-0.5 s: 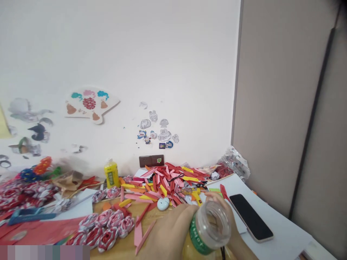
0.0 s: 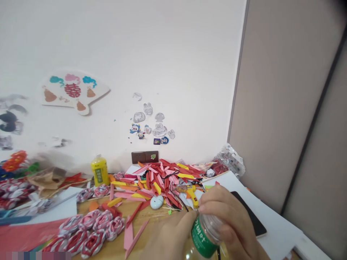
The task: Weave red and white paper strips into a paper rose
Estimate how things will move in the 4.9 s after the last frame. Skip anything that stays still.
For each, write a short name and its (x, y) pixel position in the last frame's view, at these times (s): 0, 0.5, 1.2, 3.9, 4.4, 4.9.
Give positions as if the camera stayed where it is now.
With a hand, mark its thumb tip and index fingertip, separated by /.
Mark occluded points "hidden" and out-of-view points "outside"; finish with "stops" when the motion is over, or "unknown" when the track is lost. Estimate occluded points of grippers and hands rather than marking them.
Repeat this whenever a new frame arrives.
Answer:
thin wooden stick: hidden hidden hidden (198, 228) (201, 231) (205, 237)
clear tea bottle with green label: (202, 240) (210, 248) (207, 239) (143, 197) stops
white bottle cap: (215, 220) (216, 221) (205, 211) (141, 176) stops
left hand: (204, 252)/(205, 224) (217, 258)/(212, 230) (207, 256)/(203, 212) unknown
right hand: (223, 235)/(201, 218) (216, 216)/(201, 225) (200, 203)/(191, 204) (179, 225)/(180, 229) (182, 224)/(180, 229) (183, 228)/(182, 235)

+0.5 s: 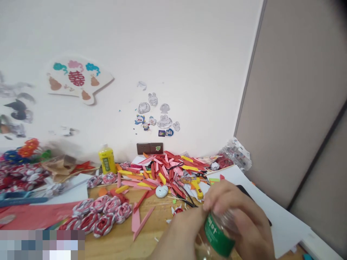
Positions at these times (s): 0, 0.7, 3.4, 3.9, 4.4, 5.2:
red and white paper rose: (178, 211) hidden hidden hidden hidden (174, 220)
thin wooden stick: hidden hidden (202, 218) (204, 220) (208, 226) (206, 226)
clear tea bottle with green label: (216, 237) (212, 228) (147, 186) stops
white bottle cap: (228, 214) (214, 203) (145, 166) stops
left hand: (225, 248)/(218, 221) (213, 245)/(209, 204) unknown
right hand: (228, 209)/(212, 217) (209, 195)/(198, 195) (183, 214)/(184, 217) (186, 213)/(184, 217) (187, 216)/(186, 222) (188, 216)/(188, 218)

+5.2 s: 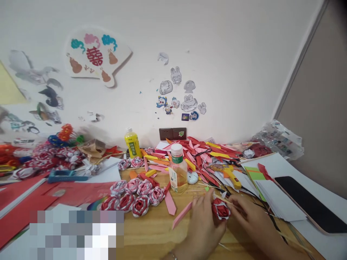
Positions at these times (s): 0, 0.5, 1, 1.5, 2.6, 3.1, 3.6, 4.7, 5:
thin wooden stick: (254, 218) (250, 213) (251, 212) (253, 215) (262, 217) (258, 215) (252, 214) (257, 215) (256, 216)
left hand: (221, 220)/(215, 191) (224, 223)/(217, 192) (223, 223)/(217, 192) (223, 223)/(218, 194) (221, 223)/(217, 192) (216, 224)/(213, 194) (213, 222)/(211, 193) (219, 214)/(214, 192) (218, 213)/(215, 193)

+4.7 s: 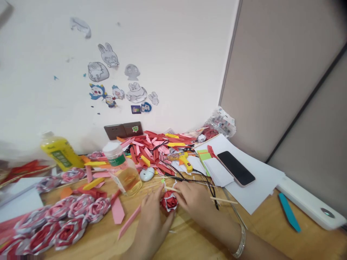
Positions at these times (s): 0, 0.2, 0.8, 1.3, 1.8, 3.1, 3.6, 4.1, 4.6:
left hand: (170, 207)/(165, 186) (169, 206)/(165, 187) (169, 206)/(164, 186) (169, 206)/(163, 187) (169, 206)/(164, 188) (168, 210)/(175, 197) (167, 210)/(174, 194) (168, 210)/(175, 195) (172, 205)/(167, 190)

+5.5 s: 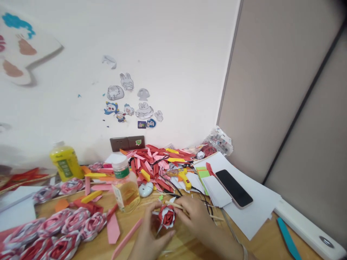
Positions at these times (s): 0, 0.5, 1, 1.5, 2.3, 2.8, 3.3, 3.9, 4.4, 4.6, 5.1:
red and white paper rose: (167, 216) (167, 219) (169, 221) (169, 221) (170, 224) (171, 228) (171, 226) (168, 209) (172, 221) (173, 229) (167, 220)
left hand: (171, 226)/(160, 205) (170, 226)/(170, 208) (171, 227)/(175, 211) (172, 228)/(174, 212) (172, 229)/(174, 215) (172, 232)/(177, 218) (171, 233)/(175, 217) (169, 221)/(164, 200) (173, 228)/(171, 209) (175, 234)/(178, 212) (173, 227)/(169, 206)
right hand: (175, 208)/(174, 212) (174, 210)/(175, 211) (174, 209)/(175, 212) (174, 209)/(174, 213) (175, 211)/(176, 215) (175, 217)/(176, 219) (174, 215)/(177, 215) (179, 202)/(178, 204) (179, 200)/(178, 206) (178, 201)/(173, 203) (173, 211)/(172, 212)

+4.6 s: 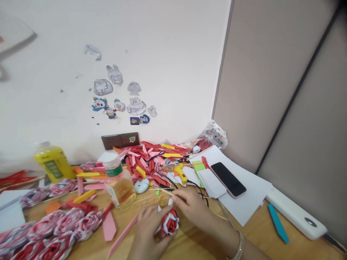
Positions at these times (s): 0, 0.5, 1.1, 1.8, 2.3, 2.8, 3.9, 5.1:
red and white paper rose: (170, 222) (163, 215) (164, 216) (165, 216) (165, 215) (165, 215) (166, 217) (166, 219)
left hand: (172, 227)/(174, 206) (169, 221)/(165, 201) (170, 221)/(163, 200) (170, 222)/(162, 200) (169, 222)/(161, 198) (170, 220)/(161, 198) (169, 224)/(161, 198) (170, 224)/(162, 199)
right hand: (174, 196)/(169, 198) (169, 206)/(168, 207) (170, 205)/(169, 208) (169, 205)/(173, 209) (170, 202)/(174, 209) (169, 204)/(172, 209) (170, 205)/(169, 206) (169, 206)/(168, 210)

